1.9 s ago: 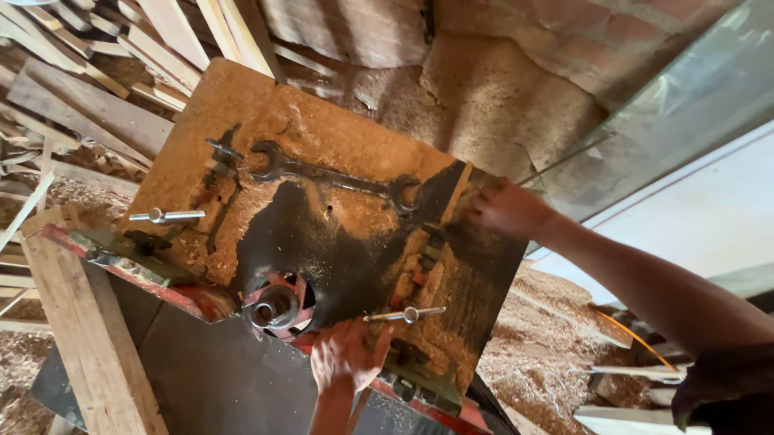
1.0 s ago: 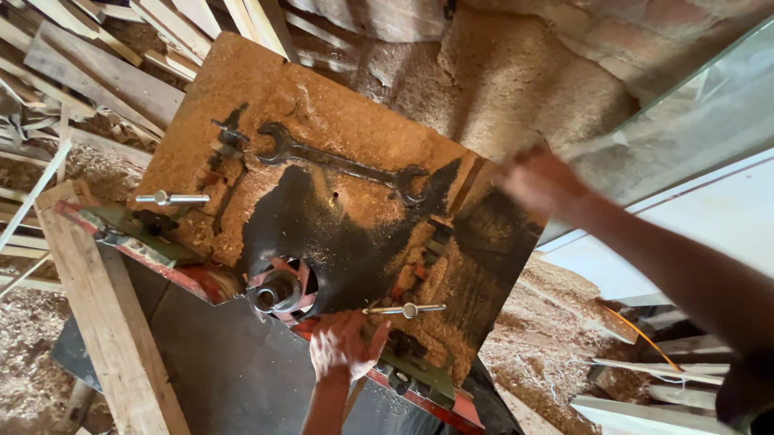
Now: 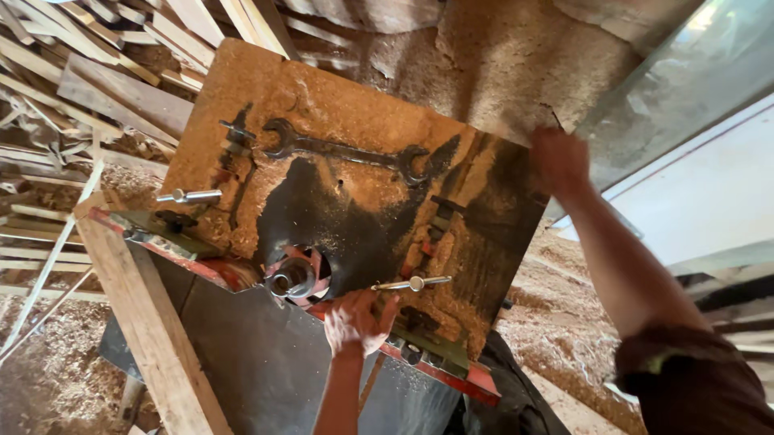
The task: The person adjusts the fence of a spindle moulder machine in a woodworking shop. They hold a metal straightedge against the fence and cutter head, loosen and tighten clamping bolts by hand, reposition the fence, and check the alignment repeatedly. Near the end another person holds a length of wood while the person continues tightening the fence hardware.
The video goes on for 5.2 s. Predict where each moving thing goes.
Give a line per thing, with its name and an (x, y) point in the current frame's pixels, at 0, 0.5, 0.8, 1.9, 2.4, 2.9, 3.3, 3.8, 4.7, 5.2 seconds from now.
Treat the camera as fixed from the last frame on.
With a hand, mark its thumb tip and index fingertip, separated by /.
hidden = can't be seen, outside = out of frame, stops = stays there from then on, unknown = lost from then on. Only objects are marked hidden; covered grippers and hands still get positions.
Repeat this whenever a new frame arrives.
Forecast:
steel ruler: (578, 184) (550, 198) (540, 227) (510, 323) (485, 333) (476, 314) (470, 300) (472, 273) (500, 312) (519, 338)
left hand: (394, 296)/(377, 303) (393, 299)/(376, 306) (392, 298)/(375, 305) (393, 297)/(378, 303) (391, 294)/(373, 306) (389, 289)/(370, 303) (385, 288)/(365, 305) (384, 289)/(365, 304) (379, 286)/(361, 303) (389, 291)/(371, 305)
right hand: (537, 163)/(539, 148) (491, 173)/(488, 167) (523, 185)/(522, 181) (491, 311)/(491, 320) (467, 328)/(474, 323) (467, 313)/(472, 309) (472, 291)/(479, 292) (465, 258)/(470, 262) (529, 207)/(532, 209) (492, 308)/(502, 319)

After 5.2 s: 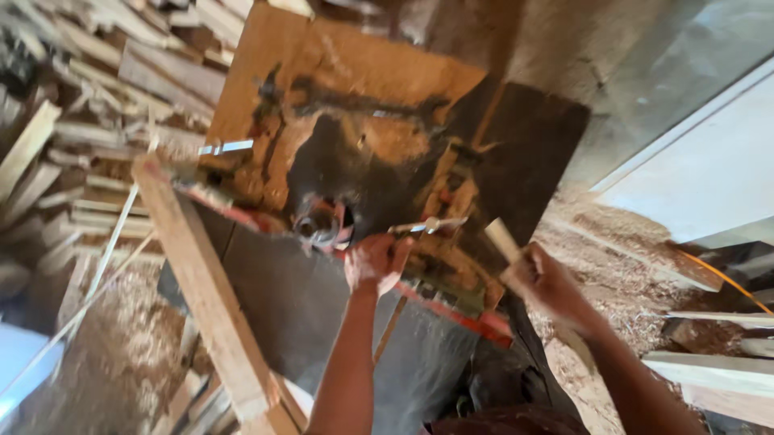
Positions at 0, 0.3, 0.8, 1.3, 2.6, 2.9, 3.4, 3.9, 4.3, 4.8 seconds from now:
steel ruler: (538, 288) (508, 312) (492, 301) (486, 318) (481, 378) (467, 322) (453, 336) (452, 339) (465, 368) (482, 407)
left hand: (409, 239)/(391, 253) (417, 254)/(409, 254) (433, 255)/(424, 261) (419, 264)/(420, 262) (341, 303)/(339, 301) (339, 307)/(333, 301) (353, 314)/(341, 302) (354, 311)/(342, 301) (353, 314)/(339, 303) (424, 311)/(422, 294)
right hand: (511, 257)/(523, 270) (475, 295)/(480, 287) (488, 294)/(489, 280) (477, 305)/(481, 295) (459, 354)/(474, 358) (458, 327)/(467, 308) (442, 297)/(445, 283) (440, 305)/(451, 287) (433, 307)/(448, 290) (465, 338)/(474, 328)

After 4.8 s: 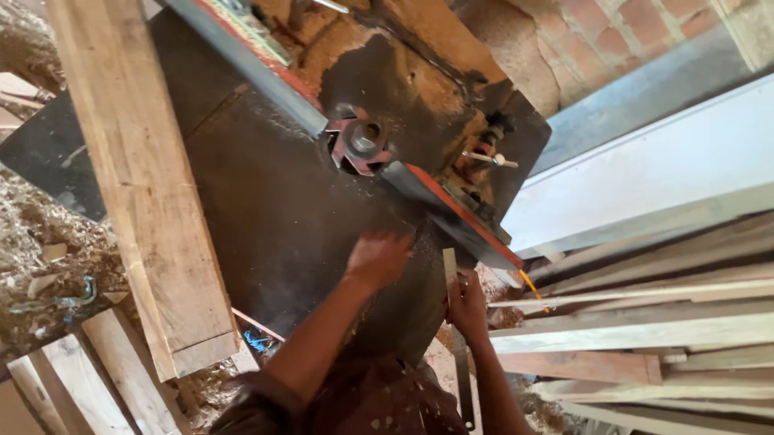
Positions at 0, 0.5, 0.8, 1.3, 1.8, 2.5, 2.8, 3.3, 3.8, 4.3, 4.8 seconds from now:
steel ruler: (460, 338) (452, 367) (448, 360) (436, 342) (433, 340) (432, 339) (435, 330) (436, 320) (458, 343) (462, 381) (437, 248)
left hand: (408, 258)/(403, 244) (419, 253)/(413, 225) (426, 255)/(412, 226) (416, 259)/(404, 221) (408, 254)/(398, 221) (378, 298)/(363, 274) (402, 271)/(386, 243) (367, 321)/(361, 287) (351, 356)/(336, 331) (244, 418)/(235, 411) (278, 395)/(268, 408)
right hand: (450, 280)/(454, 273) (451, 320)/(452, 315) (444, 318)/(446, 310) (433, 322)/(437, 315) (430, 324)/(435, 317) (430, 322)/(434, 315) (433, 316)/(437, 306) (427, 304)/(425, 296) (444, 314)/(443, 303) (444, 340)/(443, 330) (422, 234)/(425, 239)

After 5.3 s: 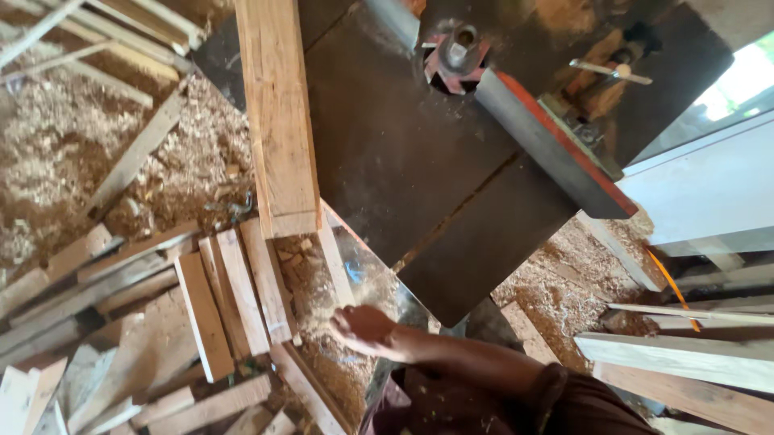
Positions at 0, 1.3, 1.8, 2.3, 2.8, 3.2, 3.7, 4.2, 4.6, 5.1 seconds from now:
steel ruler: hidden (450, 228) (457, 245) (460, 232) (462, 229) (461, 229) (576, 210) (617, 177) (594, 183) (591, 188)
left hand: (368, 390)/(357, 372) (415, 280)/(415, 282) (416, 259)/(412, 253) (428, 210)/(415, 179) (431, 216)/(416, 183) (430, 213)/(415, 181) (434, 198)/(425, 174) (570, 146)/(564, 124) (550, 159)/(540, 137) (553, 161)/(535, 146)
right hand: (346, 321)/(348, 326) (475, 201)/(464, 203) (468, 229)/(472, 238) (485, 207)/(481, 216) (486, 201)/(484, 211) (485, 207)/(482, 217) (589, 208)/(586, 202) (621, 157)/(622, 162) (596, 176)/(594, 187) (594, 178)/(591, 186)

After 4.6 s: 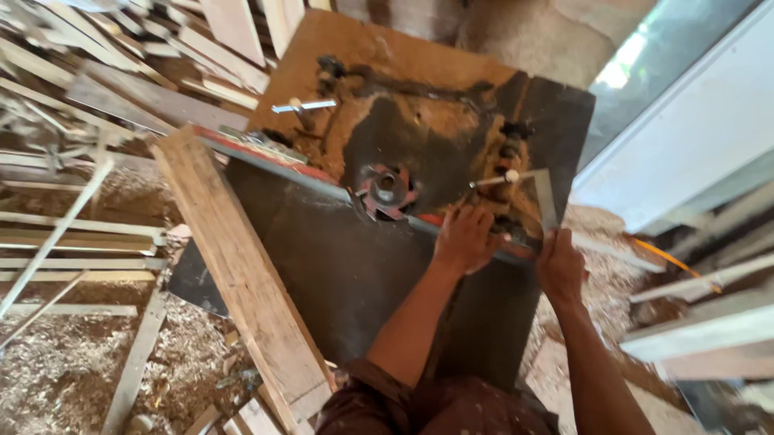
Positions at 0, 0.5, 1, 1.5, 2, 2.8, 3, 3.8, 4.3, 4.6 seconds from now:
steel ruler: (551, 236) (549, 239) (550, 224) (440, 270) (444, 242) (441, 231) (441, 231) (430, 230) (436, 234) (438, 234)
left hand: (505, 237)/(488, 219) (508, 240)/(488, 231) (513, 229)/(492, 220) (458, 284)/(458, 278) (446, 249)/(449, 258) (457, 246)/(453, 250) (456, 244)/(453, 247) (440, 232)/(437, 233) stops
right hand: (549, 231)/(553, 238) (548, 238)/(550, 243) (555, 230)/(560, 236) (443, 265)/(442, 257) (468, 248)/(460, 233) (471, 237)/(467, 225) (471, 237)/(467, 225) (472, 238)/(465, 226) (474, 239)/(467, 227) (483, 220)/(483, 217)

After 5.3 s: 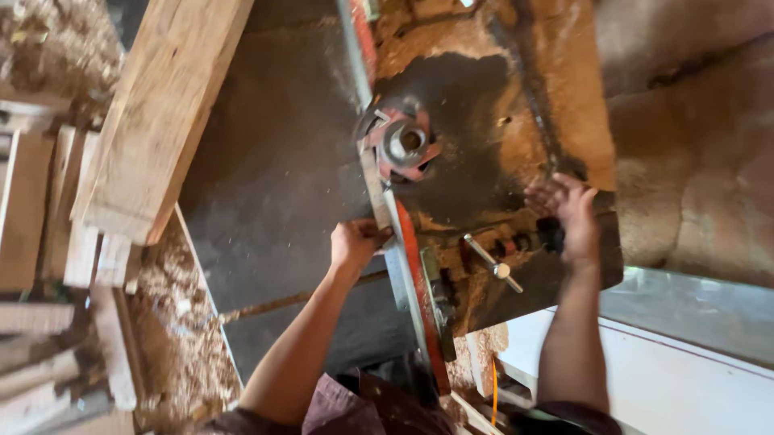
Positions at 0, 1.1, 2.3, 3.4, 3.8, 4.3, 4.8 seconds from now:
steel ruler: (383, 227) (290, 270) (282, 274) stops
red-edged fence with T-handle clamp: (420, 290) (405, 295) (418, 303) (403, 293) stops
left hand: (389, 232)/(381, 233) (306, 269)/(293, 264) (390, 243)/(374, 221) (381, 234)/(372, 218) (379, 231)/(370, 221) (375, 233)/(364, 218) (376, 234)/(363, 219)
right hand: (587, 189)/(552, 179) (433, 302)/(453, 304) (431, 270)/(425, 274) (453, 291)/(445, 269) (470, 304)/(462, 318) (462, 287)/(472, 272) (459, 294)/(462, 280)

